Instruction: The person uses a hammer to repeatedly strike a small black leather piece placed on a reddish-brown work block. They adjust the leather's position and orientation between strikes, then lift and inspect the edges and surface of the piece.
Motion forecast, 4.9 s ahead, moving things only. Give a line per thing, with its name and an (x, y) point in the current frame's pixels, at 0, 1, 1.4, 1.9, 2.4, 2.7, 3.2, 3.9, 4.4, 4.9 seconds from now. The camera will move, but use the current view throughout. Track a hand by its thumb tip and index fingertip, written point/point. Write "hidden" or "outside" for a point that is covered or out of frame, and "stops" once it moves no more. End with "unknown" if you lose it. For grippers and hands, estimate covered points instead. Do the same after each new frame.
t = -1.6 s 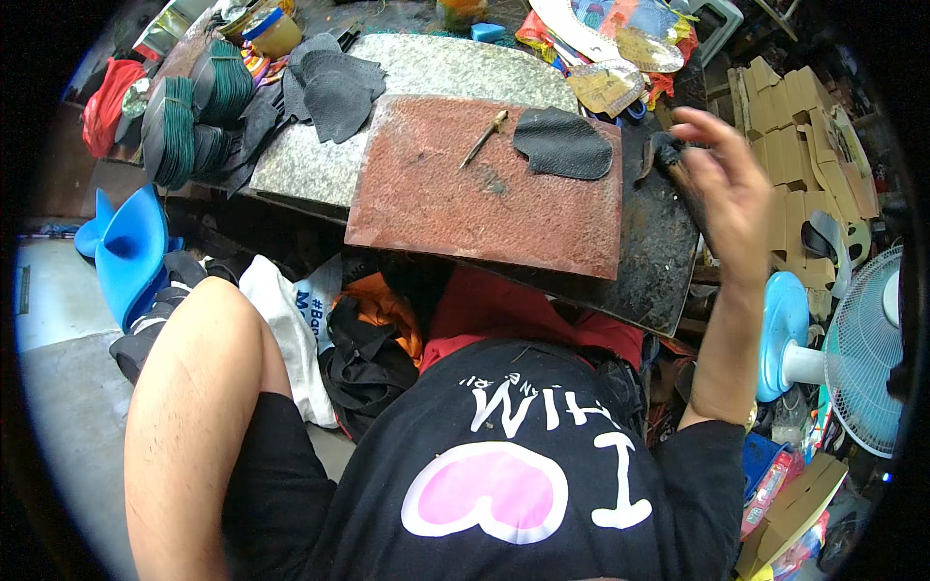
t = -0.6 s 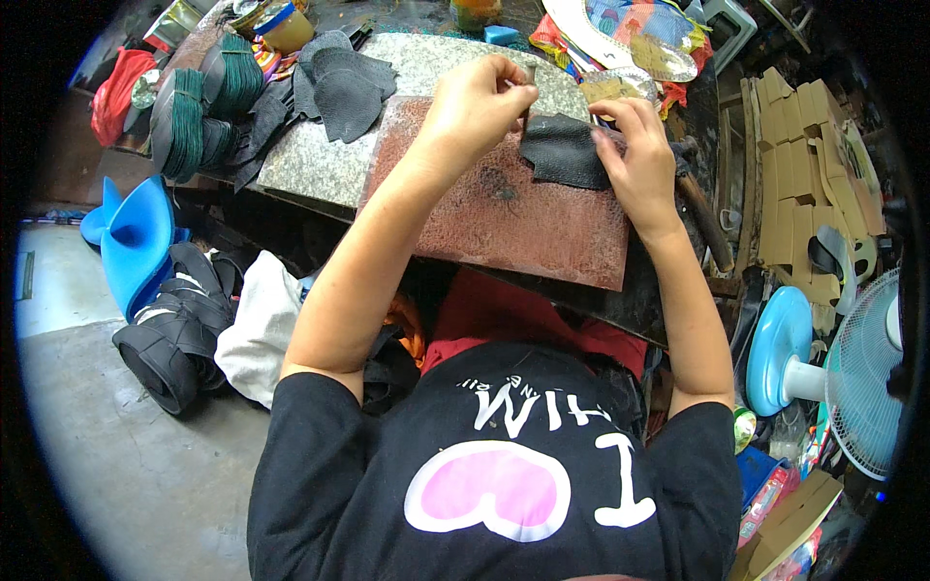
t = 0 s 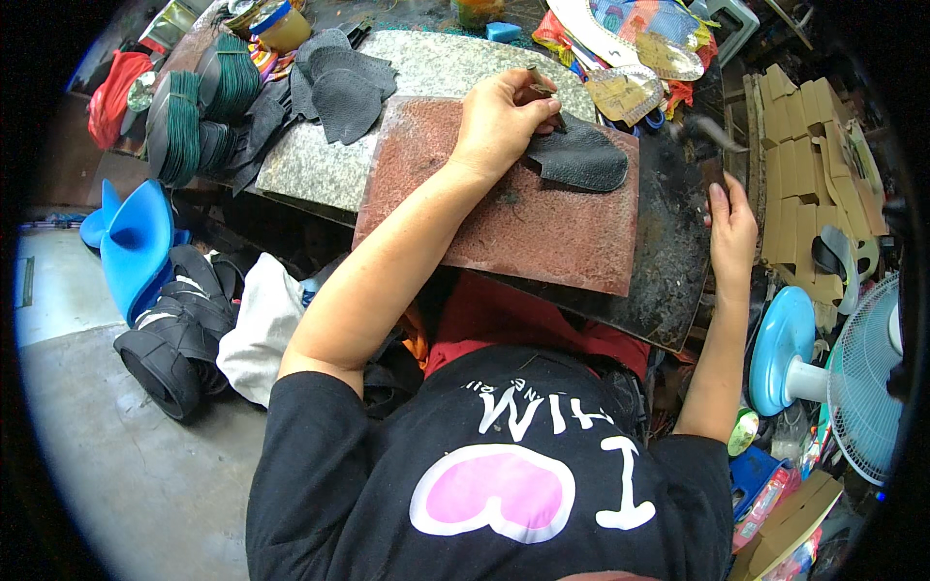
claw hammer: (715, 160) (640, 161) (639, 161) (680, 131) (644, 157) (647, 152) (679, 130) (658, 150) (670, 150) (653, 162)
slim metal hole punch: (543, 93) (533, 91) (532, 91) (585, 88) (540, 85) (541, 86) (590, 95) (548, 87) (572, 88) (556, 89)
left hand: (555, 103)/(551, 91) (550, 94)/(546, 88) (547, 92)/(543, 90) (575, 100)/(577, 92) (547, 84)/(546, 80) (553, 92)/(551, 86) (576, 102)/(579, 95) (559, 94)/(555, 88) (573, 100)/(568, 90) (566, 97)/(561, 92)
right hand: (706, 185)/(712, 168) (645, 185)/(652, 152) (646, 185)/(651, 154) (703, 143)/(710, 101) (647, 176)/(653, 142) (653, 174)/(657, 146) (687, 148)/(690, 116) (668, 171)/(677, 137) (668, 172)/(676, 134) (662, 178)/(671, 145)

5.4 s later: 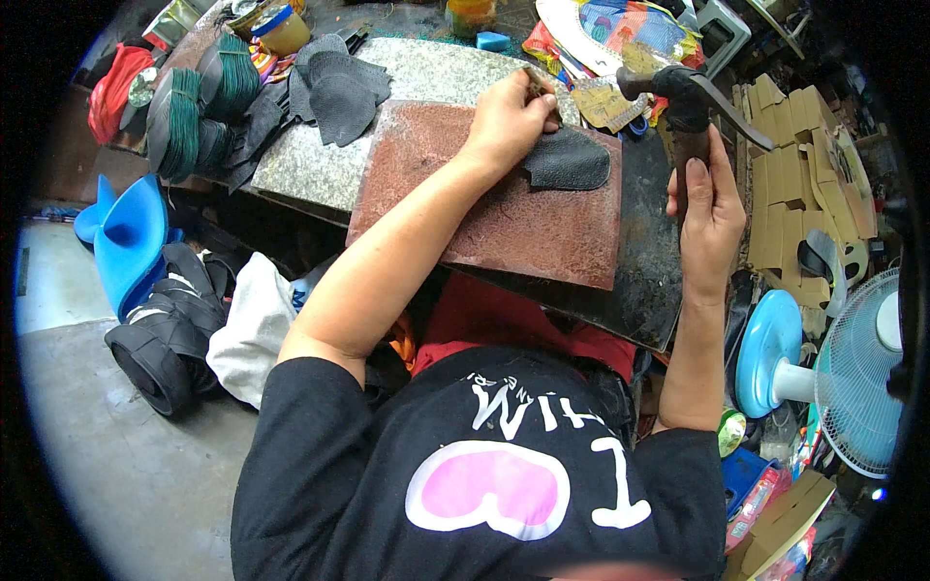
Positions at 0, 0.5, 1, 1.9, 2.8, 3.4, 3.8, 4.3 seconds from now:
black leather piece: (568, 160) (577, 161) (564, 157) (567, 161) (574, 163) (589, 167) (573, 163) (591, 167)
claw hammer: (690, 142) (839, 184) (633, 168) (639, 165) (640, 168) (758, 160) (644, 173) (824, 200)
slim metal hole punch: (541, 90) (569, 99) (531, 87) (542, 93) (559, 98) (605, 102) (558, 96) (605, 108)
left hand: (555, 98)/(550, 92) (567, 111)/(568, 100) (548, 90)/(546, 89) (561, 98)/(557, 94) (565, 104)/(563, 97) (597, 125)/(592, 112) (572, 101)/(570, 100) (593, 126)/(596, 114)
right hand: (687, 164)/(700, 125) (836, 192)/(803, 157) (641, 189)/(649, 160) (650, 185)/(658, 155) (653, 187)/(662, 155) (722, 172)/(740, 134) (653, 196)/(663, 166) (775, 183)/(769, 160)

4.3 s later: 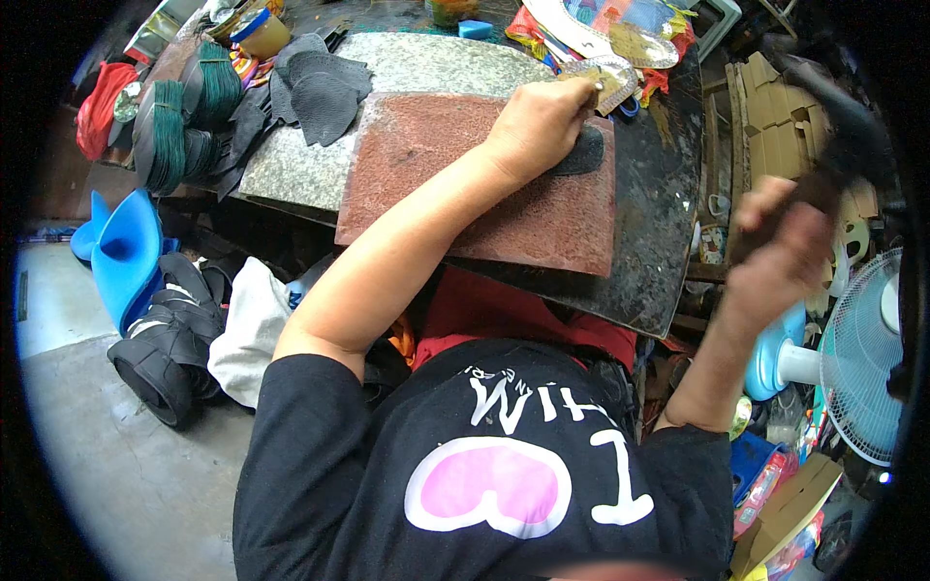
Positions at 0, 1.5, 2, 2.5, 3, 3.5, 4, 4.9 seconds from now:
black leather piece: (581, 151) (566, 151) (585, 152) (568, 149) (586, 150) (579, 151) (556, 139) (552, 140)
claw hammer: (825, 180) (643, 168) (849, 222) (644, 170) (846, 212) (643, 175) (644, 176) (612, 136)
slim metal hole punch: (593, 90) (560, 85) (595, 90) (559, 83) (595, 89) (580, 90) (519, 79) (505, 79)
left hand: (582, 109)/(584, 96) (571, 91)/(570, 89) (588, 111)/(589, 102) (578, 90)/(577, 86) (596, 111)/(594, 99) (586, 95)/(582, 88) (535, 78)/(533, 75) (523, 86)/(516, 80)
right hand: (774, 163)/(767, 139) (649, 188)/(658, 159) (817, 211)/(827, 162) (649, 192)/(658, 165) (832, 223)/(814, 187) (650, 195)/(660, 166) (650, 194)/(659, 166) (622, 151)/(627, 117)

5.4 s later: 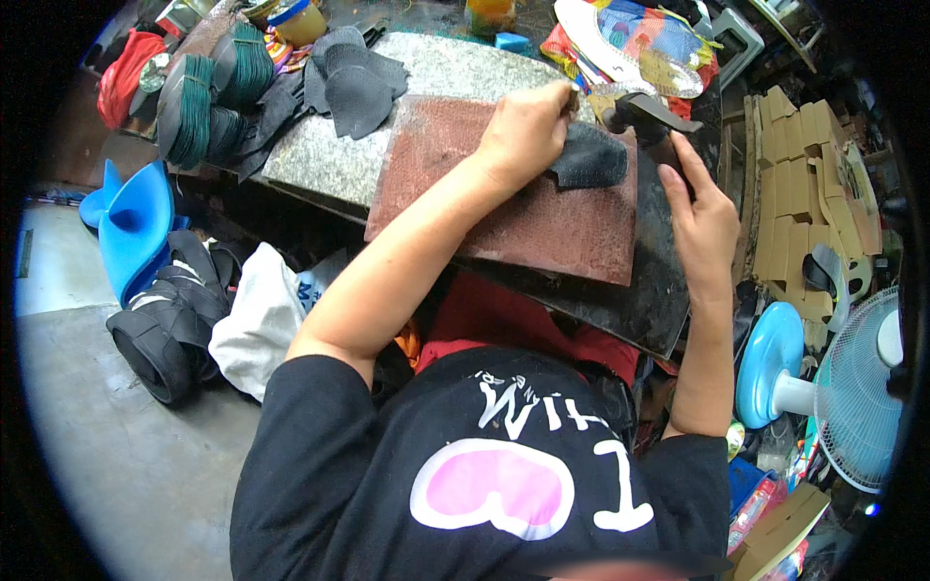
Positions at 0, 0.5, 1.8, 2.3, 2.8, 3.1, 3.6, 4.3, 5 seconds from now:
claw hammer: (657, 145) (629, 158) (726, 150) (647, 171) (672, 166) (710, 158) (661, 171) (754, 166) (654, 176)
slim metal hole punch: (571, 100) (541, 91) (558, 97) (551, 93) (552, 93) (565, 100) (586, 104) (574, 99) (566, 91)
left hand: (566, 114)/(566, 104) (554, 98)/(553, 95) (570, 109)/(566, 103) (565, 100)/(562, 94) (569, 100)/(567, 100) (575, 112)/(571, 102) (573, 114)/(577, 102) (582, 113)/(579, 102) (577, 99)/(577, 97)
right hand: (660, 167)/(668, 136) (636, 180)/(644, 151) (730, 172)/(743, 133) (659, 190)/(670, 160) (673, 190)/(682, 163) (717, 180)/(728, 147) (669, 193)/(681, 165) (752, 197)/(754, 156) (656, 196)/(669, 167)

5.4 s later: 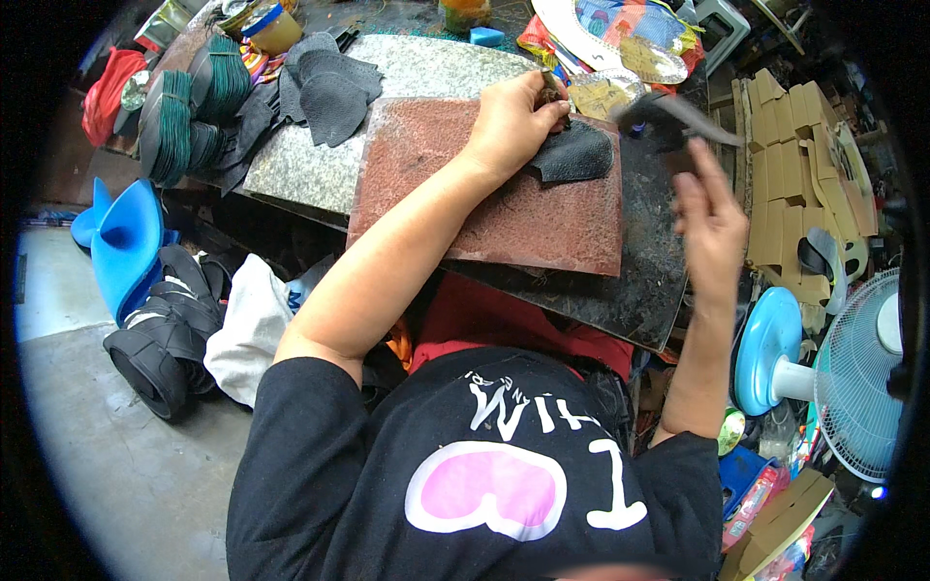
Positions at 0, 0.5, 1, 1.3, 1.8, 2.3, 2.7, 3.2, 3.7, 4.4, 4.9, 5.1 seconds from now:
claw hammer: (674, 153) (648, 166) (640, 170) (822, 195) (638, 168) (788, 174) (676, 171) (630, 155) (635, 155) (631, 159) (777, 157) (698, 136)
slim metal hole punch: (552, 92) (578, 98) (552, 90) (595, 102) (547, 83) (567, 96) (574, 91) (536, 76) (549, 86) (541, 76) (558, 85) (604, 96)
left hand: (565, 106)/(559, 97) (570, 109)/(569, 102) (566, 102)/(561, 98) (582, 117)/(584, 105) (566, 96)/(565, 93) (576, 109)/(572, 99) (578, 110)/(571, 99) (556, 89)/(552, 84) (559, 97)/(554, 88) (558, 86)/(557, 84) (568, 98)/(564, 88) (581, 109)/(582, 100)
right hand: (685, 178)/(696, 144) (654, 191)/(665, 159) (648, 195)/(659, 164) (778, 179)/(773, 138) (642, 189)/(653, 161) (779, 202)/(772, 171) (675, 197)/(685, 173) (634, 175)/(643, 143) (648, 172)/(656, 140) (635, 176)/(646, 145) (765, 177)/(778, 141) (705, 167)/(713, 128)

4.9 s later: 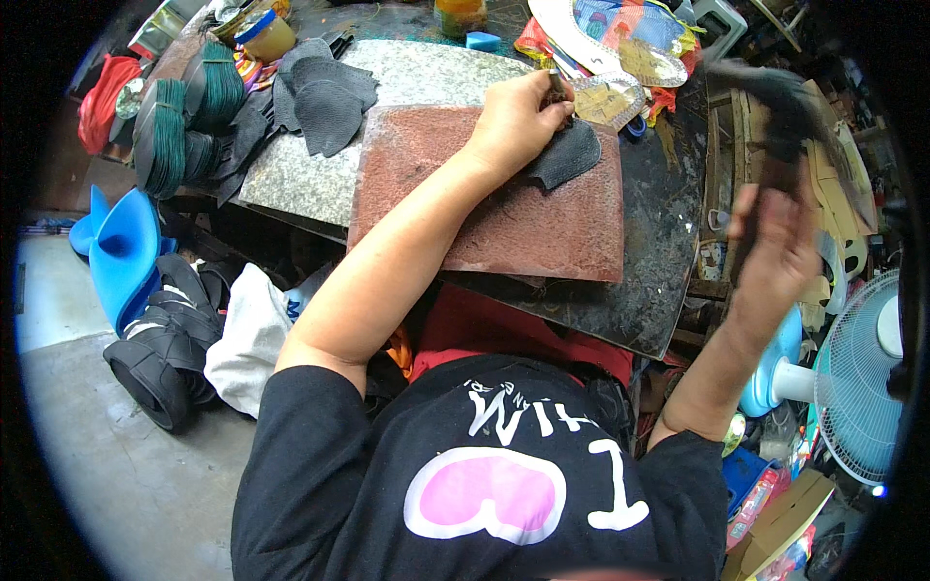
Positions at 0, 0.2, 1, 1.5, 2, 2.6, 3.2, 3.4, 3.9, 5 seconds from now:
black leather piece: (567, 155) (587, 151) (567, 156) (568, 157) (573, 155) (572, 163) (549, 162) stops
claw hammer: (780, 166) (700, 144) (776, 168) (636, 170) (778, 176) (637, 170) (649, 157) (623, 170) (625, 170) (632, 173)
slim metal hole punch: (557, 90) (603, 102) (555, 90) (559, 89) (569, 96) (576, 91) (525, 95) (526, 79) (532, 90) (529, 79)
left hand: (566, 104)/(563, 93) (580, 114)/(581, 106) (569, 103)/(563, 98) (571, 100)/(568, 92) (579, 108)/(574, 101) (579, 103)/(575, 95) (539, 115)/(529, 105) (535, 97)/(530, 89) (546, 98)/(543, 92) (548, 85)/(548, 84)
right hand: (768, 187)/(781, 149) (707, 176)/(715, 135) (763, 196)/(766, 156) (650, 189)/(661, 159) (768, 197)/(775, 157) (643, 191)/(654, 161) (644, 183)/(652, 150) (629, 195)/(641, 152) (628, 199)/(640, 161) (634, 199)/(648, 162)

